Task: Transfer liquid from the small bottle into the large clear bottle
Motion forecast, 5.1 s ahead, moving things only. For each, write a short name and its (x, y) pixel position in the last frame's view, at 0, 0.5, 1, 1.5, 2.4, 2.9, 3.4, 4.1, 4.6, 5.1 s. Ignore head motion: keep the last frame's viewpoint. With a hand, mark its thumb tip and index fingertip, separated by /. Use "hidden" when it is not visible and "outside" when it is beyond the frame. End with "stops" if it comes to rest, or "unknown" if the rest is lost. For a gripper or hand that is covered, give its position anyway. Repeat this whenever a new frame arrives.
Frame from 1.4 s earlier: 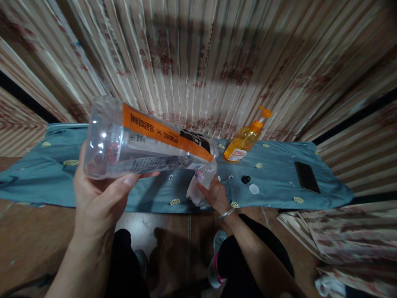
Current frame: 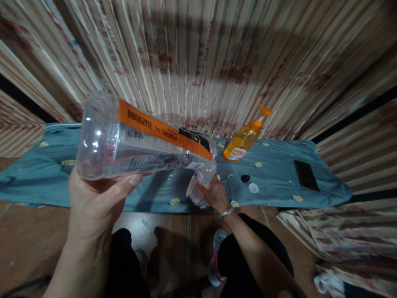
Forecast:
large clear bottle with orange label: (140, 143) (139, 142) (137, 141) (131, 140) (127, 139) (126, 138) (125, 138) (125, 136) stops
left hand: (149, 173)/(126, 147) (148, 172)/(128, 151) (149, 173)/(126, 154) (142, 173)/(112, 147) (143, 171)/(110, 147) (141, 171)/(116, 160) (139, 177)/(109, 153) (143, 178)/(107, 143) (142, 180)/(104, 144) (142, 174)/(104, 140)

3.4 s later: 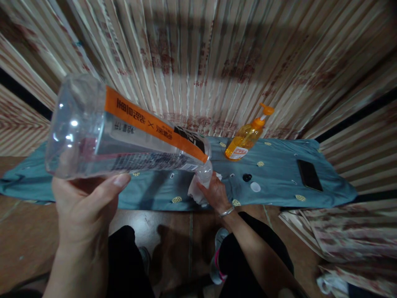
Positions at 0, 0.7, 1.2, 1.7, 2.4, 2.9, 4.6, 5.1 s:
large clear bottle with orange label: (124, 137) (124, 135) (124, 134) (124, 133) (123, 132) (121, 131) hidden (120, 121)
left hand: (138, 175)/(109, 152) (141, 176)/(107, 141) (140, 178)/(104, 143) (140, 172)/(104, 139) (140, 172)/(109, 146) (141, 171)/(109, 143) unknown

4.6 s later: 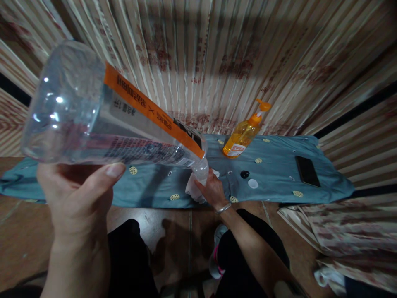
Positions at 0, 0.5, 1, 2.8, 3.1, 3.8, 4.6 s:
large clear bottle with orange label: hidden (114, 116) (115, 114) (140, 171) (141, 179) (137, 157) (134, 146)
small clear bottle with pink label: (201, 170) (201, 169) (200, 169) (201, 165) (201, 163) (202, 164) (212, 167)

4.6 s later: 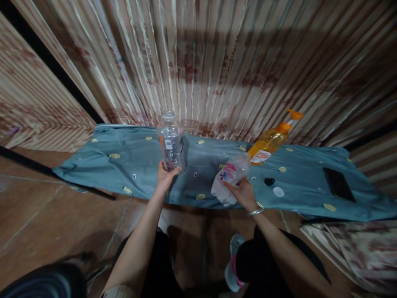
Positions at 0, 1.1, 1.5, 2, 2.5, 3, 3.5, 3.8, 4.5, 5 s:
large clear bottle with orange label: (171, 145) (169, 152) stops
small clear bottle with pink label: (235, 171) (247, 173) (245, 173) (243, 172) (205, 172) (205, 170) (205, 168) (205, 169) (207, 170) (209, 169)
black bottle cap: (269, 181) (269, 181) (269, 181) (269, 181) (269, 181) (269, 181) (269, 181) (269, 181) (265, 180) (218, 152)
white tissue: (221, 190) (221, 190) (221, 190) (226, 187) (199, 188) (218, 178) (214, 185) stops
right hand: (225, 181)/(232, 177) (232, 184)/(242, 181) (233, 184)/(241, 179) (230, 183)/(239, 179) (199, 186)/(207, 173) (199, 183)/(207, 170) (216, 185)/(222, 170) (265, 189)/(274, 180) (266, 185)/(261, 177) (221, 157)/(211, 149)

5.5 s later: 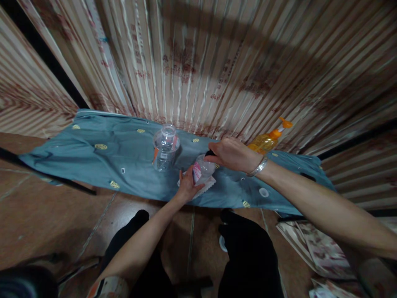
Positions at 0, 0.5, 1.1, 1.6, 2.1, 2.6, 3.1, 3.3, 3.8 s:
small clear bottle with pink label: (203, 169) (204, 169) (204, 169) (204, 170) (204, 171) (205, 171) (201, 171) (196, 170) (190, 169)
black bottle cap: (210, 154) (209, 155) (208, 157) (207, 156) (208, 157) (207, 158) (206, 156) (200, 154) (194, 154)
white tissue: (208, 184) (208, 184) (208, 184) (208, 184) (208, 184) (208, 184) (208, 184) (203, 186) (216, 174)
left hand: (202, 177)/(198, 168) (202, 185)/(196, 165) (203, 186)/(196, 166) (203, 178)/(198, 168) (204, 186)/(198, 167) (203, 187)/(198, 168) (201, 186)/(194, 166) (197, 186)/(189, 166) (191, 184)/(184, 166)
right hand: (205, 159)/(211, 156) (206, 161)/(206, 155) (206, 162)/(208, 157) (205, 160)/(209, 157) (206, 161)/(211, 158) (208, 163)/(208, 160) (217, 170)/(221, 162) (204, 182)/(209, 174) (224, 170)/(224, 167)

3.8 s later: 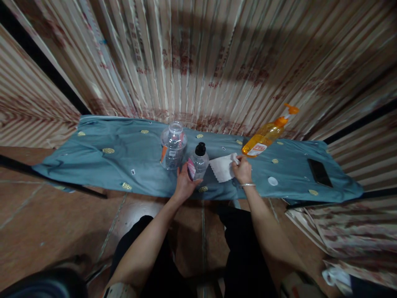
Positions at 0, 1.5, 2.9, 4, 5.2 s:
small clear bottle with pink label: (197, 165) (198, 164) (207, 164) stops
black bottle cap: (200, 149) (203, 147) (211, 149) (203, 147) (201, 136)
white tissue: (223, 167) (207, 157) hidden (213, 169) (222, 168)
left hand: (199, 179)/(191, 162) (203, 177)/(194, 160) (206, 190)/(203, 169) (208, 169)/(202, 158) (213, 167)/(205, 161)
right hand: (231, 163)/(230, 159) (199, 162)/(212, 147) unknown

